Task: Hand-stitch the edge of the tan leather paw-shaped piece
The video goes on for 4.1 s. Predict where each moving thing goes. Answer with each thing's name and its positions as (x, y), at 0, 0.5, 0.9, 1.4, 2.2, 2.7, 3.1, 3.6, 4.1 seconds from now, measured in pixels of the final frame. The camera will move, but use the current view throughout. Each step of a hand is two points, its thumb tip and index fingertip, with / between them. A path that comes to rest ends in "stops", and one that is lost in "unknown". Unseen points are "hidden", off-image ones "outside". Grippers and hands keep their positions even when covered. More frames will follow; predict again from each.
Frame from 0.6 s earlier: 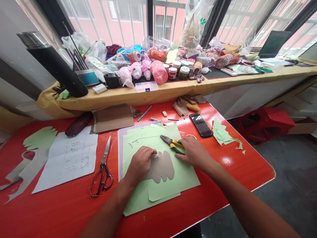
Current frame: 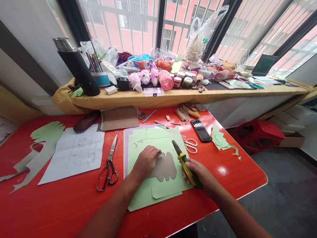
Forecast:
yellow and green handled pliers: (183, 161) (167, 159) (169, 157) (168, 159) (174, 152) (168, 155) (172, 157) (173, 154) (186, 138)
right hand: (185, 161)/(183, 166) (171, 172)/(171, 154) (172, 168)/(169, 150) (171, 172)/(166, 152) (172, 166)/(168, 146) (172, 164)/(170, 143) (170, 163)/(169, 146) (172, 167)/(170, 145) (179, 153)/(181, 129)

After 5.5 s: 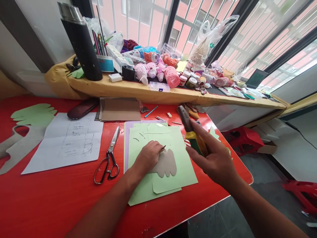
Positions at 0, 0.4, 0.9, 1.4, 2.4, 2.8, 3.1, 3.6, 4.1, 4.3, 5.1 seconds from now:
yellow and green handled pliers: (191, 134) (175, 150) (172, 152) (198, 130) (172, 152) (194, 133) (184, 146) (179, 147) (180, 145) (185, 148) (185, 148)
tan leather paw-shaped piece: (165, 163) (165, 164) (164, 165) (166, 163) (165, 165) (166, 162) (165, 162) (165, 162) (164, 160) (161, 161) (159, 162)
thin metal punch rod: (162, 148) (162, 148) (162, 148) (163, 148) (162, 148) (164, 147) (162, 147) (158, 145) (157, 143) (156, 143) (153, 139)
left hand: (161, 148)/(163, 152) (160, 148)/(162, 153) (161, 148)/(163, 152) (161, 148)/(163, 152) (161, 148)/(165, 151) (161, 148)/(164, 152) (161, 148)/(164, 152) (160, 146)/(161, 151) (160, 145)/(162, 146) (160, 145)/(162, 145) (157, 140)/(157, 136)
right hand: (183, 149)/(185, 126) (177, 160)/(174, 139) (173, 162)/(170, 142) (185, 146)/(186, 123) (173, 161)/(168, 142) (181, 149)/(181, 127) (183, 154)/(183, 138) (182, 154)/(181, 142) (178, 149)/(176, 143) (166, 152)/(165, 145) (163, 152)/(161, 152)

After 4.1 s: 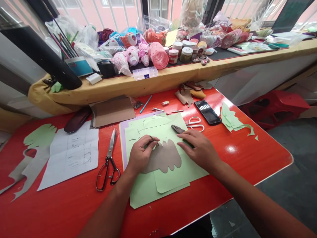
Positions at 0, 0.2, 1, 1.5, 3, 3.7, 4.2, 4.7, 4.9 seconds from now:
yellow and green handled pliers: (184, 136) (191, 138) stops
tan leather paw-shaped piece: (163, 157) (159, 160) (159, 160) (163, 161) (167, 161) (168, 161) (172, 162) (173, 150) (173, 151)
thin metal punch rod: (154, 139) (153, 140) (148, 136) (162, 135) stops
left hand: (156, 141)/(159, 142) (155, 142)/(159, 141) (152, 137)/(152, 132) (155, 144)/(154, 147) (158, 149)/(159, 150) (160, 149)/(160, 150) (161, 152)/(162, 151) (162, 151)/(161, 152) (161, 152)/(161, 153)
right hand: (179, 142)/(176, 135) (164, 149)/(163, 139) (162, 148)/(160, 148) (164, 148)/(161, 148) (165, 148)/(162, 150) (165, 147)/(162, 150) (158, 147)/(157, 148) (110, 172)/(121, 169) (108, 170)/(116, 168)

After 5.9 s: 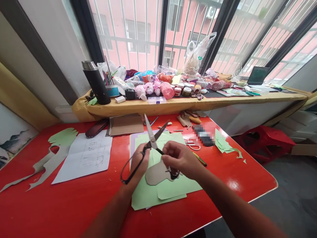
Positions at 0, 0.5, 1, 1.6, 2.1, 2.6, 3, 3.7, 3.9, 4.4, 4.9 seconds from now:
large black-handled scissors: (152, 146) (175, 162) (177, 164) (175, 167) (181, 166) (171, 150) (163, 155) stops
tan leather paw-shaped piece: (158, 173) (158, 173) (158, 173) (158, 173) (165, 171) (158, 159) (152, 155) stops
left hand: (152, 148)/(152, 145) (179, 154)/(177, 160) (180, 153)/(181, 155) (176, 156)/(176, 154) (163, 162)/(160, 159) (159, 148)/(158, 149) (150, 142)/(150, 144) (148, 142)/(149, 144) (147, 142)/(148, 144) stops
right hand: (161, 159)/(165, 157) (181, 172)/(185, 174) (188, 174)/(178, 171) (184, 182)/(175, 159) (186, 176)/(179, 158) (170, 157)/(167, 144) (166, 166)/(162, 151) (167, 169)/(162, 154) stops

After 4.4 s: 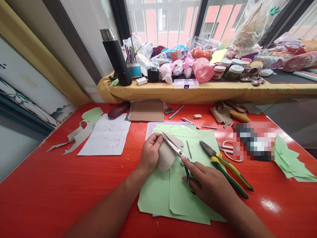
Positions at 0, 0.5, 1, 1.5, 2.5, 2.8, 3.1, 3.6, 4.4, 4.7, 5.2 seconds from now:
large black-handled scissors: (181, 156) (182, 157) (182, 157) (183, 157) (185, 159) (189, 153) (194, 151) (150, 163) (141, 152) (136, 150) (138, 156)
tan leather paw-shaped piece: (167, 154) (167, 154) (167, 155) (167, 154) (170, 151) (170, 151) (159, 160) (85, 169) (96, 165) (105, 183) (185, 189)
left hand: (164, 136)/(165, 140) (164, 136)/(165, 141) (164, 136)/(165, 140) (164, 136)/(165, 141) (167, 138)/(167, 140) (168, 140)/(168, 138) (158, 135)/(162, 131) (95, 140)/(97, 135) (105, 155)/(114, 150) (115, 161)/(121, 158) (177, 166)/(176, 164)
right hand: (189, 174)/(182, 157) (189, 175)/(181, 158) (189, 175)/(181, 158) (191, 175)/(181, 159) (186, 176)/(183, 155) (190, 170)/(188, 151) (191, 167)/(191, 147) (148, 181)/(146, 160) (131, 175)/(134, 168) (139, 181)/(138, 179) (194, 152)/(178, 154)

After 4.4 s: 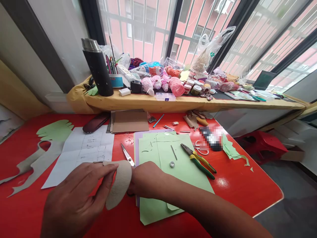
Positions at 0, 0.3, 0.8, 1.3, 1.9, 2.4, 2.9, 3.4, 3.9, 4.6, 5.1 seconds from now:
large black-handled scissors: (132, 163) (128, 163) (140, 170) stops
tan leather paw-shaped piece: (119, 183) (133, 194) (177, 179) (184, 177) (180, 176) (189, 175) (187, 175) (184, 179) (181, 177) (177, 178) (177, 181)
thin metal punch rod: (174, 153) (174, 153) (174, 153) (174, 153) (174, 153) (174, 153) (174, 153) (173, 147) (170, 152) (164, 154) (162, 147)
left hand: (112, 173)/(119, 167) (125, 176)/(129, 173) (174, 167)/(172, 166) (184, 166)/(179, 157) (180, 164)/(177, 157) (171, 149)/(175, 149) (172, 152)/(172, 154) (173, 149)/(169, 149) (170, 156)/(168, 155) (161, 156)/(162, 157) (143, 143)/(144, 143)
right hand: (128, 189)/(129, 182) (139, 191)/(136, 190) (183, 153)/(170, 158) (186, 160)/(182, 161) (183, 163)/(180, 165) (186, 161)/(185, 164) (185, 161)/(184, 164) (183, 162)/(182, 166) (181, 162)/(180, 165) (178, 162)/(177, 165) (178, 165)/(175, 168)

